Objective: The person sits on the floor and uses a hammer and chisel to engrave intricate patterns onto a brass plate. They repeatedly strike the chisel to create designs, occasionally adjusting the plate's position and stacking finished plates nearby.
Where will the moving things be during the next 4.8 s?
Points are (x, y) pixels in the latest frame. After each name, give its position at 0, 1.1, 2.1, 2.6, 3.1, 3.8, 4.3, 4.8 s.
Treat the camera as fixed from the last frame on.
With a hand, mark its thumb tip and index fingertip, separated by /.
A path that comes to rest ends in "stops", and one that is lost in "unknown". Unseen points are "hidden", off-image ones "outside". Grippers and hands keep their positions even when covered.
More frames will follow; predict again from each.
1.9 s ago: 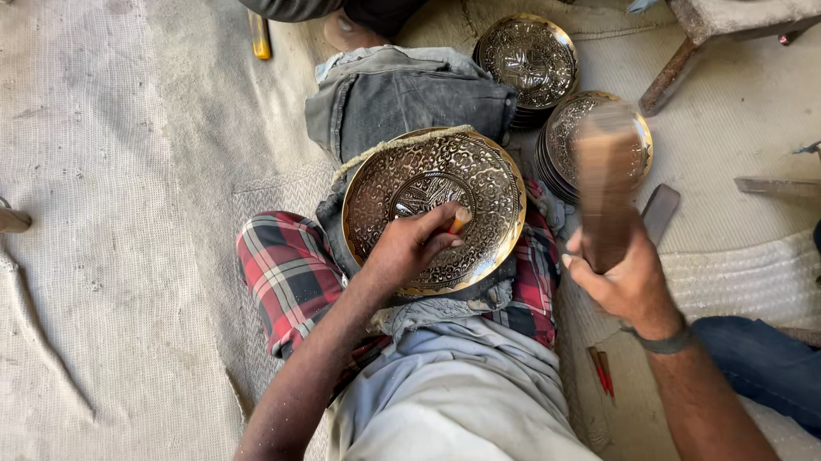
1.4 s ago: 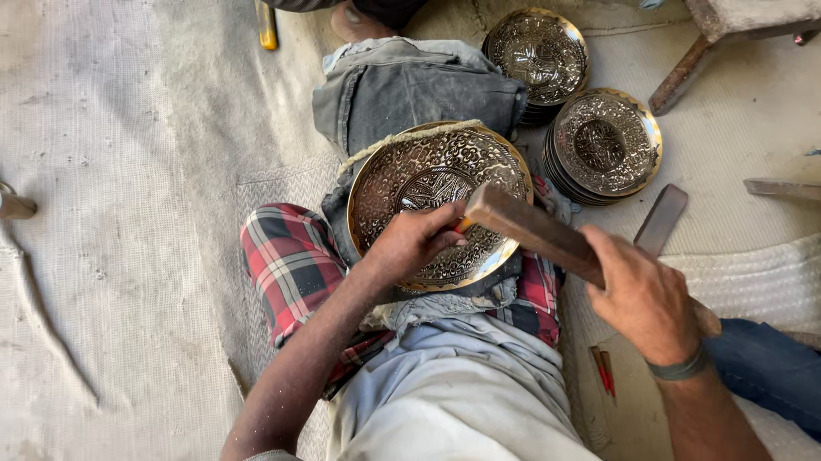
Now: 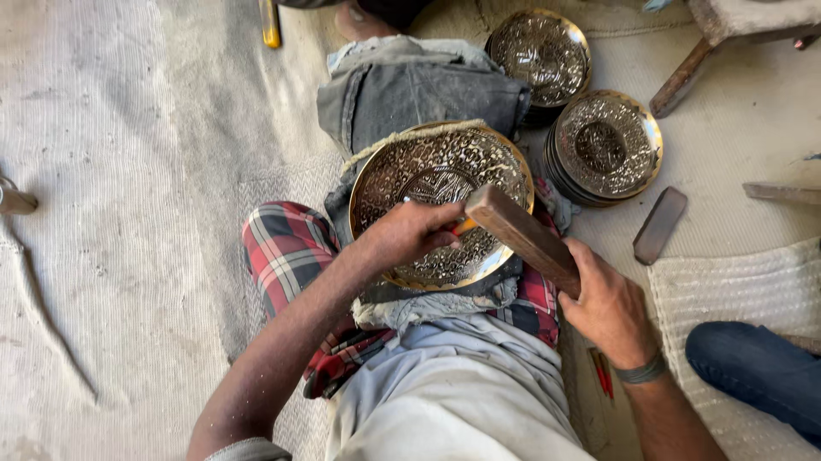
wooden mallet stick: (532, 243) (615, 239) (526, 249) (571, 130) (575, 149) (536, 93) (434, 113) (602, 175)
small orange-handled chisel: (462, 227) (463, 226) (454, 228) (418, 227) (251, 235) (353, 173) (349, 148) (431, 208)
pale rope cord: (413, 133) (413, 133) (413, 133) (413, 133) (421, 134) (433, 135) (413, 152) (438, 143)
left hand: (464, 245)/(472, 211) (454, 247)/(476, 217) (451, 241)/(469, 213) (422, 240)/(414, 214) (276, 244)/(253, 222) (359, 192)/(349, 157) (359, 177)/(358, 130) (439, 232)/(432, 191)
right hand: (565, 282)/(582, 243) (549, 289)/(572, 258) (536, 291)/(557, 250) (534, 191)/(563, 154) (541, 203)/(542, 165) (529, 154)/(511, 111) (463, 172)/(442, 108) (548, 216)/(572, 185)

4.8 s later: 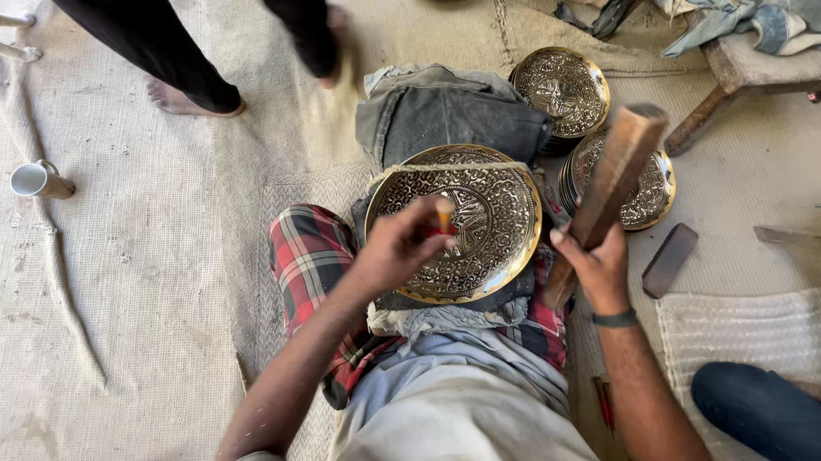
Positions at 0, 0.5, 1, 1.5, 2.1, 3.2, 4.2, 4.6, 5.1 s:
wooden mallet stick: (605, 199) (578, 225) (574, 255) (613, 287) (564, 257) (555, 237) (613, 238) (538, 251) (595, 236)
small orange-handled chisel: (445, 222) (477, 224) (473, 231) (221, 274) (476, 230) (477, 232) (474, 231) (470, 236) (469, 236)
left hand: (451, 244)/(446, 205) (477, 249)/(476, 208) (474, 250)/(475, 211) (242, 272)/(209, 263) (477, 251)/(477, 217) (477, 250)/(480, 214) (470, 255)/(474, 224) (468, 252)/(479, 222) (465, 258)/(478, 227)
right hand: (554, 235)/(577, 207) (572, 286)/(604, 231) (607, 292)/(588, 234) (573, 318)/(599, 305) (565, 294)/(591, 255) (588, 283)/(596, 228) (570, 284)/(585, 259) (572, 300)/(580, 252) (568, 291)/(580, 268)

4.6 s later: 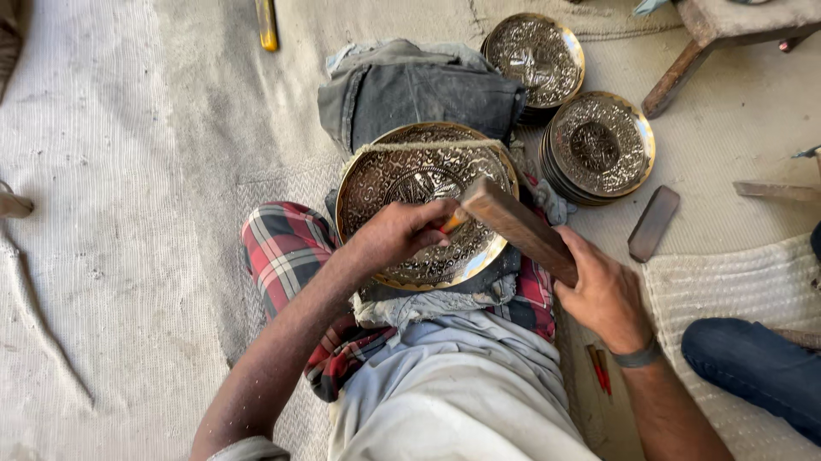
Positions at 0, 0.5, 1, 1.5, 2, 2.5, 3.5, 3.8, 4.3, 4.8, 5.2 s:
wooden mallet stick: (523, 233) (579, 215) (597, 238) (537, 239) (518, 246) (531, 154) (538, 210) (589, 201) (603, 206) (565, 216) (585, 212)
small orange-handled chisel: (452, 223) (451, 223) (453, 226) (448, 227) (446, 228) (393, 206) (452, 211) (454, 210) (453, 213) (451, 219) (452, 221)
left hand: (450, 240)/(460, 207) (448, 246)/(460, 213) (444, 246)/(462, 209) (442, 244)/(461, 208) (440, 245)/(461, 214) (402, 221)/(391, 194) (451, 231)/(455, 196) (451, 233)/(457, 198) (451, 235)/(457, 200) (448, 235)/(454, 202) (446, 245)/(454, 213)
right hand: (560, 281)/(566, 231) (554, 273)/(566, 249) (548, 277)/(567, 240) (547, 278)/(563, 235) (540, 290)/(552, 244) (502, 210)/(526, 159) (574, 254)/(573, 198) (565, 261)/(577, 225) (559, 259)/(571, 219) (555, 271)/(566, 231) (552, 274)/(567, 244)

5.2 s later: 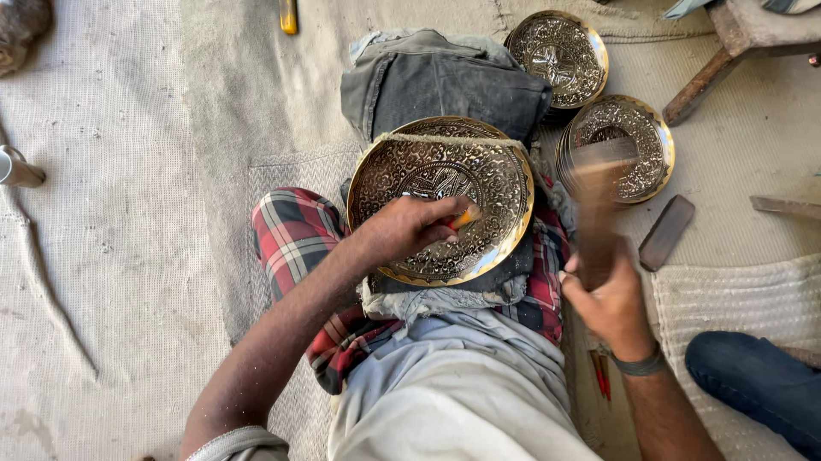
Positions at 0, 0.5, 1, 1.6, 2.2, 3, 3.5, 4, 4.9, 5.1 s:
wooden mallet stick: (598, 218) (601, 242) (547, 244) (542, 240) (547, 126) (591, 202) (607, 210) (630, 223) (636, 232) (571, 238)
small orange-handled chisel: (462, 219) (461, 220) (460, 225) (445, 209) (420, 218) (479, 210) (479, 207) (479, 211) (475, 216) (475, 221)
left hand: (455, 243)/(465, 211) (454, 241)/(471, 208) (450, 245)/(471, 210) (440, 226)/(455, 201) (430, 233)/(420, 204) (476, 234)/(481, 200) (477, 233)/(485, 197) (475, 235)/(482, 202) (467, 240)/(481, 206) (465, 240)/(483, 206)
right hand: (560, 278)/(577, 249) (555, 281)/(572, 261) (548, 288)/(570, 251) (535, 287)/(561, 247) (526, 195)/(552, 140) (600, 253)/(620, 204) (594, 267)/(611, 224) (577, 269)/(598, 230) (571, 273)/(594, 249) (565, 283)/(582, 241)

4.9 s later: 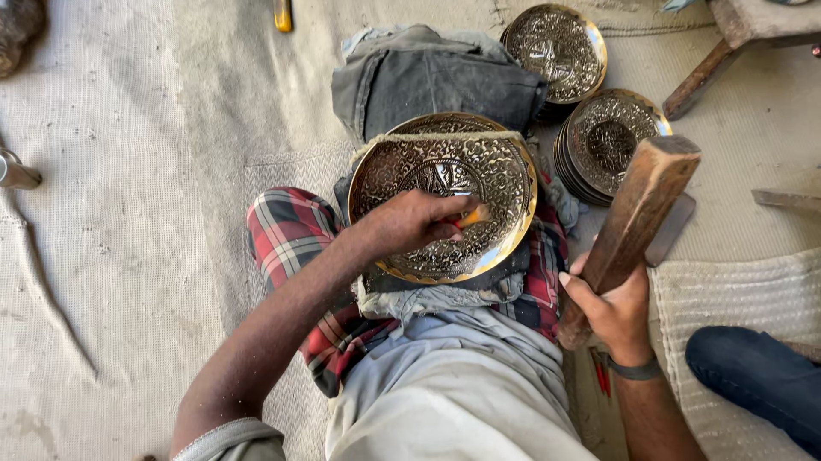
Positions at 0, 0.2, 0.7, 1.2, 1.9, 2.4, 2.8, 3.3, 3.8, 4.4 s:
wooden mallet stick: (631, 233) (567, 240) (527, 249) (609, 246) (521, 260) (576, 260) (519, 254) (559, 281) stops
small orange-handled chisel: (470, 218) (469, 222) (464, 224) (462, 223) (460, 228) (456, 225) (454, 218) (250, 166) (286, 165) (292, 167)
pale rope cord: (444, 136) (444, 136) (444, 136) (444, 136) (444, 136) (444, 136) (444, 136) (444, 136) (450, 147) (414, 130)
left hand: (461, 242)/(475, 207) (459, 242)/(477, 208) (458, 244)/(480, 209) (453, 247)/(479, 212) (448, 243)/(480, 214) (446, 244)/(474, 220) (444, 227)/(473, 217) (267, 159)/(235, 146) (307, 174)/(289, 162) (306, 177)/(290, 165)
right hand: (567, 275)/(589, 251) (561, 284)/(578, 242) (555, 289)/(569, 248) (555, 286)/(581, 260) (550, 298)/(567, 259) (552, 286)/(576, 269) (549, 294)/(566, 253) (574, 256)/(579, 228) (544, 85)/(543, 84) (464, 138)/(463, 117)

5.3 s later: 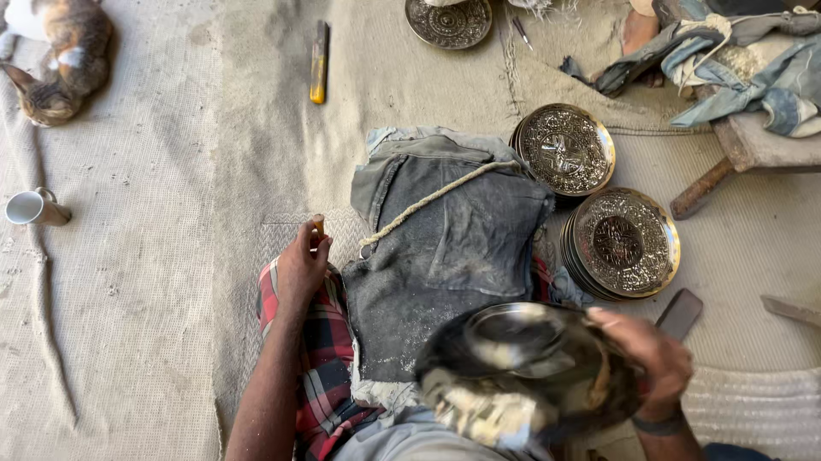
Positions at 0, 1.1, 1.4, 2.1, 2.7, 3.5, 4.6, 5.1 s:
small orange-handled chisel: (318, 227) (314, 227) (310, 229) (309, 226) (314, 221) (309, 223) (366, 250) (362, 257)
engraved brass plate: (529, 374) (570, 132) stops
engraved brass plate: (625, 242) (625, 242) (627, 239) (622, 238) (518, 250) (451, 278) (451, 281) (456, 275)
blue-grey wiping rag: (562, 282) (562, 282) (562, 282) (562, 282) (562, 280) (563, 278) (465, 255) (481, 262)
left hand: (328, 239)/(315, 223) (325, 242)/(312, 228) (323, 244)/(308, 229) (322, 238)/(310, 221) (325, 234)/(312, 220) (322, 238)/(307, 222) (383, 263)/(365, 258) (383, 265)/(372, 262)
right hand: (607, 340)/(610, 320) (644, 275)/(682, 277) (621, 275)/(623, 275) (674, 271)/(678, 253) (586, 276)/(589, 291) (563, 290)/(567, 265) (469, 268)/(471, 237) (489, 282)/(486, 253)

